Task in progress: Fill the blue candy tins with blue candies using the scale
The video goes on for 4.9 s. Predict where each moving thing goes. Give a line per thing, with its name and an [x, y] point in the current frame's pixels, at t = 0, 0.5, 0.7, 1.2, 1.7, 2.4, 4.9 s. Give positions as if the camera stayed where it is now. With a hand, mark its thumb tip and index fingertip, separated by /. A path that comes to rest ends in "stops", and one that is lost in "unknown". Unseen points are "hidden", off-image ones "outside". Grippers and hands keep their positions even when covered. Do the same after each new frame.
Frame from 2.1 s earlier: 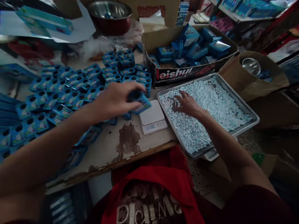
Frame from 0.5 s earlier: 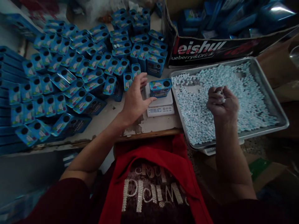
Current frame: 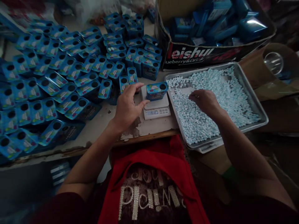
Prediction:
left hand: [145, 101]/[144, 86] [144, 102]/[142, 92] [141, 102]/[141, 94] [149, 93]/[148, 92] [160, 84]/[162, 83] [114, 96]/[115, 96] outside
right hand: [189, 98]/[189, 100] [162, 79]/[169, 78] [156, 81]/[162, 79] [159, 74]/[171, 79] [179, 92]/[179, 89] [169, 98]/[169, 97] [118, 90]/[120, 93]

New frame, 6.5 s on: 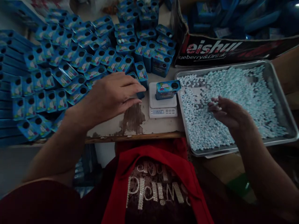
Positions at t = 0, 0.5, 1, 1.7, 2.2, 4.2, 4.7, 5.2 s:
blue candy tin: [167, 89] [167, 89] [168, 88] [186, 88] [180, 84] hidden hidden hidden
blue candy tin: [142, 74] [142, 74] [142, 74] [142, 74] [142, 74] [145, 74] [164, 89] [162, 88]
handful of pale blue candies: [215, 105] [216, 107] [210, 89] hidden hidden hidden hidden hidden
left hand: [140, 98]/[146, 91] [149, 100]/[152, 91] [166, 100]/[164, 80] [178, 93]/[191, 91] [176, 90]/[179, 80] unknown
right hand: [211, 101]/[214, 101] [208, 98]/[217, 101] [204, 84]/[206, 84] [205, 87]/[195, 89] [198, 96]/[197, 89] [153, 71]/[151, 76] [175, 87]/[177, 85] [198, 120]/[199, 109]

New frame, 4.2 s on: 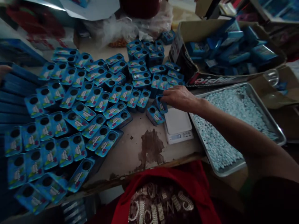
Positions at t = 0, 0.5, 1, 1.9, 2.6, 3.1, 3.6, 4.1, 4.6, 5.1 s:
blue candy tin: [161, 104] [184, 119] stops
handful of pale blue candies: hidden hidden hidden hidden [219, 120] [201, 111] [203, 109] hidden hidden hidden
right hand: [167, 100]/[164, 103] [191, 115]/[191, 112] [208, 137]/[206, 126] unknown

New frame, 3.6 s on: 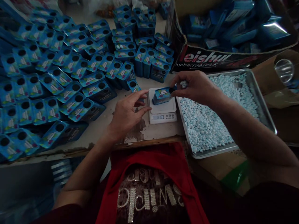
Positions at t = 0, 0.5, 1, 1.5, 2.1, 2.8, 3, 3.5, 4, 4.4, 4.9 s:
left hand: [151, 107]/[149, 91] [150, 110]/[148, 92] [150, 109]/[146, 93] [149, 107]/[144, 91] [151, 105]/[145, 89] [147, 106]/[143, 89] [148, 106]/[144, 90] [157, 103]/[147, 86] [154, 104]/[148, 87] [153, 104]/[148, 89] [158, 100]/[156, 85]
right hand: [166, 94]/[172, 88] [171, 84]/[179, 86] [162, 89]/[173, 91] [186, 83]/[188, 76] [167, 92]/[171, 91] [191, 74]/[201, 73] [207, 94]/[215, 89] [184, 93]/[187, 93] [177, 88]/[168, 90] [179, 86]/[176, 86] [189, 119]/[184, 109]

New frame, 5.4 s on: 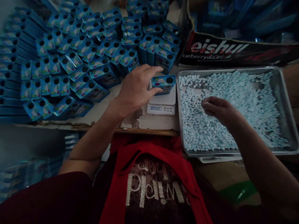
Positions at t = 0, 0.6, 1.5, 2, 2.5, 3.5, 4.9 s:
handful of pale blue candies: hidden hidden hidden hidden hidden [176, 77] [199, 84]
left hand: [161, 88]/[164, 72] [159, 87]/[158, 69] [160, 90]/[164, 66] [161, 90]/[163, 70] [152, 90]/[156, 72] [150, 87]/[150, 76] [158, 84]/[158, 82]
right hand: [198, 106]/[203, 106] [177, 81]/[170, 80] [211, 106]/[214, 100] [184, 86]/[183, 84] [191, 94]/[189, 90] [174, 82]/[175, 78] [191, 89]/[196, 88]

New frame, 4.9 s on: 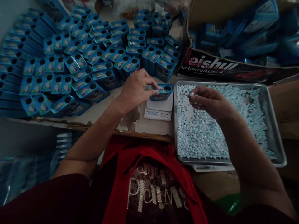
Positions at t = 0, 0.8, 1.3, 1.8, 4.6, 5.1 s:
blue candy tin: [135, 86] [135, 86] [135, 86] [135, 86] [134, 78] [157, 92]
handful of pale blue candies: [192, 95] [176, 78] [179, 79] [183, 80] hidden hidden
left hand: [156, 91]/[156, 89] [144, 83]/[140, 81] [146, 87]/[143, 83] [147, 86]/[145, 82] [3, 64]/[11, 62] [57, 67]/[63, 61]
right hand: [185, 98]/[191, 98] [163, 83]/[165, 85] [164, 82]/[165, 83] [176, 72]/[172, 72] [159, 80]/[155, 86] [177, 97]/[173, 95]

